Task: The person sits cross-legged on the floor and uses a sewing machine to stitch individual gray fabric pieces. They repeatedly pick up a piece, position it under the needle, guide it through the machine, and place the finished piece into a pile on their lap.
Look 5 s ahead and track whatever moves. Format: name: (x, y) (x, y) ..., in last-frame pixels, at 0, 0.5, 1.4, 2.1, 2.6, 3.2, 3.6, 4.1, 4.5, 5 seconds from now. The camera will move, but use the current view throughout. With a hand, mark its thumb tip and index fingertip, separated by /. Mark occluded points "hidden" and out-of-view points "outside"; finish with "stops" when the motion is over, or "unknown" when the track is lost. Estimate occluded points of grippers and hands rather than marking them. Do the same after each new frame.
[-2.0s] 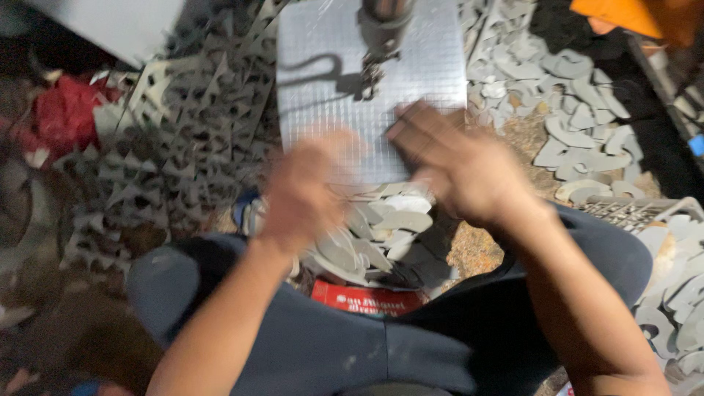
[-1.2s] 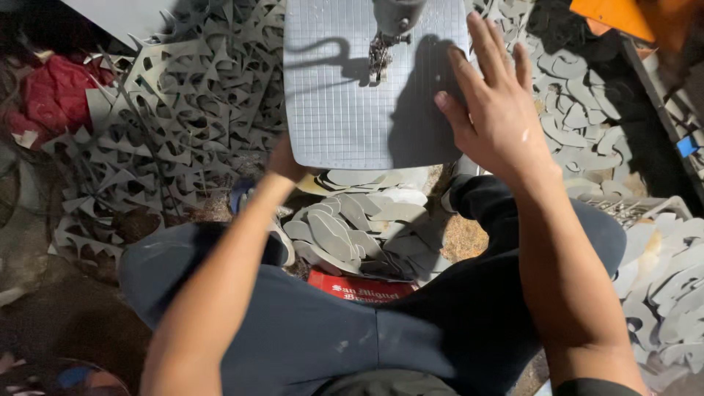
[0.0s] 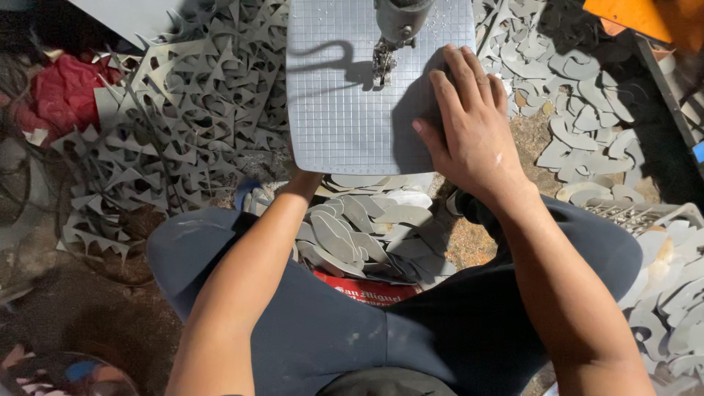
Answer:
curved gray fabric piece with yellowish underside: hidden (315, 185) (382, 168) (394, 129) (368, 117) (387, 128) (387, 116) (388, 107) stops
left hand: (321, 86)/(337, 81) (325, 170)/(299, 163) (354, 157)/(347, 141) (368, 124)/(351, 92) (396, 162)/(403, 156) (362, 149)/(351, 102) (366, 141)/(352, 96) (370, 132)/(355, 87) stops
right hand: (418, 124)/(436, 73) (420, 120)/(436, 72) (431, 138)/(424, 118) (415, 170)/(416, 109) (412, 169)/(415, 136) (433, 120)/(429, 96) (418, 137)/(431, 83) (422, 121)/(434, 71) stops

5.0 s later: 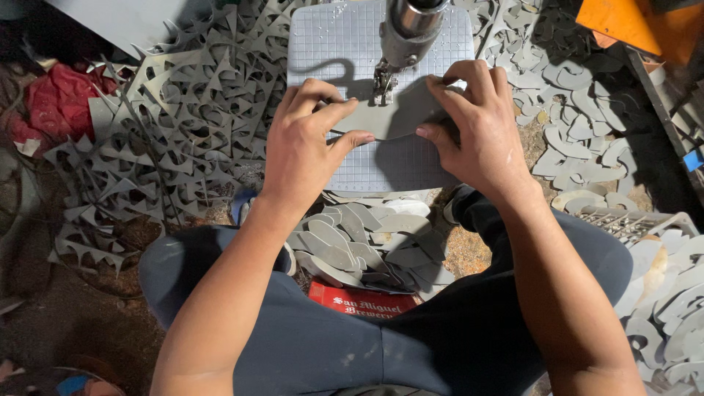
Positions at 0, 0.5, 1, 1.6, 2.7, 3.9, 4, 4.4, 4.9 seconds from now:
left hand: (370, 143)/(354, 102) (371, 141)/(354, 101) (375, 140)/(356, 101) (371, 134)/(354, 95) (362, 115)/(334, 72) (393, 136)/(347, 60) (392, 134)/(348, 55) (387, 132)/(352, 49) (381, 135)/(361, 45)
right hand: (422, 131)/(430, 84) (422, 129)/(430, 81) (424, 125)/(428, 77) (421, 126)/(433, 83) (419, 136)/(436, 113) (414, 153)/(434, 107) (411, 153)/(432, 109) (405, 153)/(431, 114) (401, 152)/(430, 118)

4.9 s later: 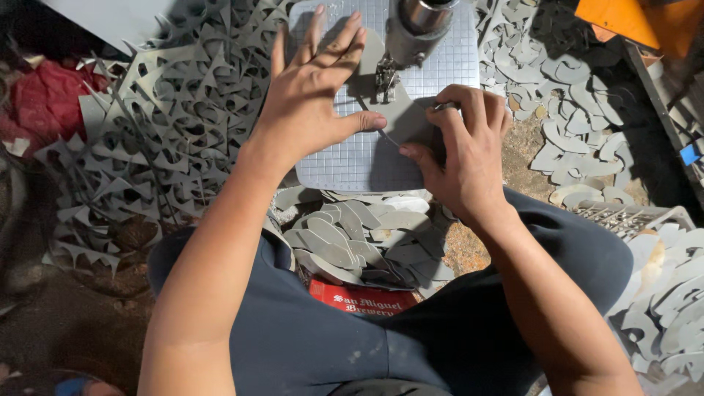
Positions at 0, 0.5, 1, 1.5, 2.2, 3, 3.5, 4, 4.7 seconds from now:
curved gray fabric piece with yellowish underside: (396, 111) (392, 109) (390, 105) (393, 102) (391, 94) (387, 90) (387, 81) (387, 78) (392, 73)
left hand: (381, 132)/(360, 40) (379, 125)/(369, 25) (388, 137)/(365, 58) (384, 135)/(373, 56) (375, 121)/(378, 47) (382, 138)/(362, 84) (386, 144)/(363, 75) stops
right hand: (402, 150)/(432, 115) (393, 150)/(429, 121) (396, 158)/(423, 122) (387, 155)/(423, 91) (373, 154)/(425, 63) (367, 149)/(426, 63) (426, 120)/(424, 68) (424, 118)/(425, 65) (424, 120)/(418, 72)

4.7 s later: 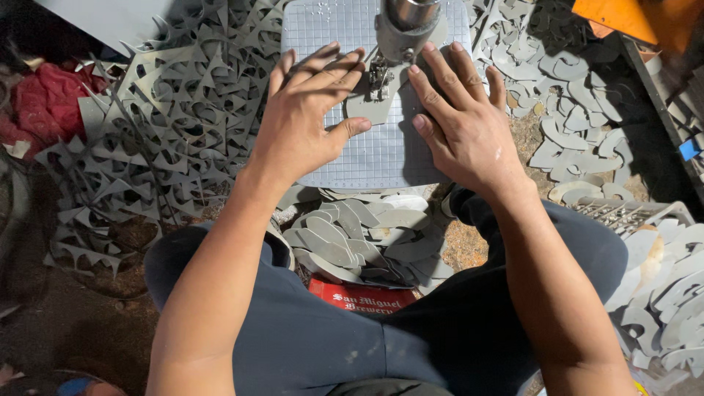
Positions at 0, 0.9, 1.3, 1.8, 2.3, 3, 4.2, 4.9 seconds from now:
curved gray fabric piece with yellowish underside: (387, 70) (390, 64) (394, 61) (398, 54) (407, 46) (409, 30) (337, 193) hidden
left hand: (369, 128)/(363, 71) (368, 115)/(364, 82) (364, 106)/(363, 83) (365, 101)/(364, 81) (364, 94)/(368, 70) (361, 68)/(364, 52) (317, 237)/(323, 202) (360, 166)/(333, 161)
right hand: (420, 117)/(413, 70) (418, 114)/(415, 64) (418, 114)/(417, 65) (418, 112)/(418, 61) (418, 112)/(420, 62) (414, 92)/(423, 39) (398, 192)/(393, 159) (566, 129)/(577, 100)

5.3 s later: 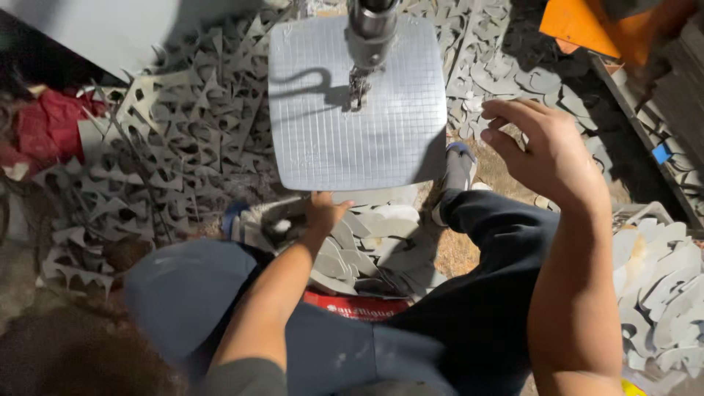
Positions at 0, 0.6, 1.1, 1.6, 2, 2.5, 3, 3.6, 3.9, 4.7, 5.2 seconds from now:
curved gray fabric piece: hidden hidden (435, 229) (374, 142) (374, 136) (374, 135) (374, 134) (375, 132) (373, 131) (376, 128) (376, 126)
left hand: (364, 189)/(341, 173) (371, 195)/(371, 183) (387, 208)/(389, 203) (350, 175)/(340, 128) (353, 149)/(345, 120) (354, 151)/(346, 122) (353, 148)/(347, 120) (354, 142)/(345, 111) (350, 140)/(342, 108) (372, 144)/(341, 98) (373, 143)/(342, 89)
right hand: (486, 137)/(487, 110) (477, 152)/(476, 126) (451, 209)/(440, 173) (398, 176)/(400, 127) (405, 168)/(399, 128) (404, 166)/(397, 124) (401, 163)/(398, 120) (398, 160)/(400, 118) (393, 164)/(398, 121) (386, 159)/(401, 118) (380, 155)/(402, 117)

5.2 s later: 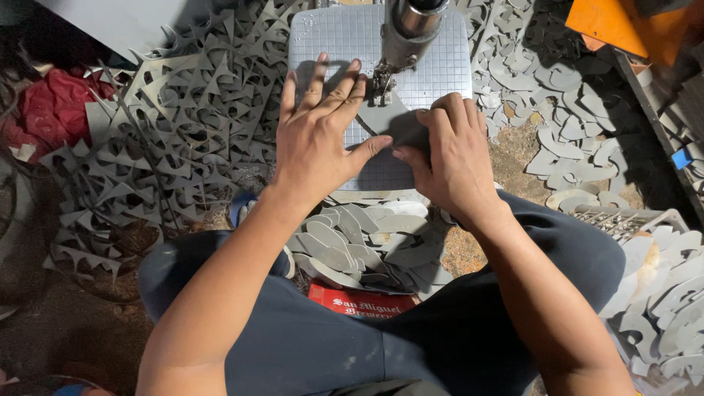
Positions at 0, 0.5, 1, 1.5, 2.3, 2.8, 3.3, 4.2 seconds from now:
curved gray fabric piece: (395, 122) (391, 119) (390, 116) (390, 113) (391, 125) (388, 123) (386, 117) (381, 114)
left hand: (391, 140)/(361, 83) (386, 138)/(364, 72) (380, 133)/(371, 68) (378, 129)/(378, 62) (394, 133)/(361, 65) (385, 147)/(366, 75) (382, 149)/(374, 66) (369, 128)/(356, 33)
right hand: (397, 152)/(423, 115) (393, 149)/(418, 117) (382, 144)/(413, 120) (381, 140)/(411, 115) (407, 175)/(414, 122) (396, 178)/(411, 125) (380, 175)/(424, 70) (355, 163)/(422, 69)

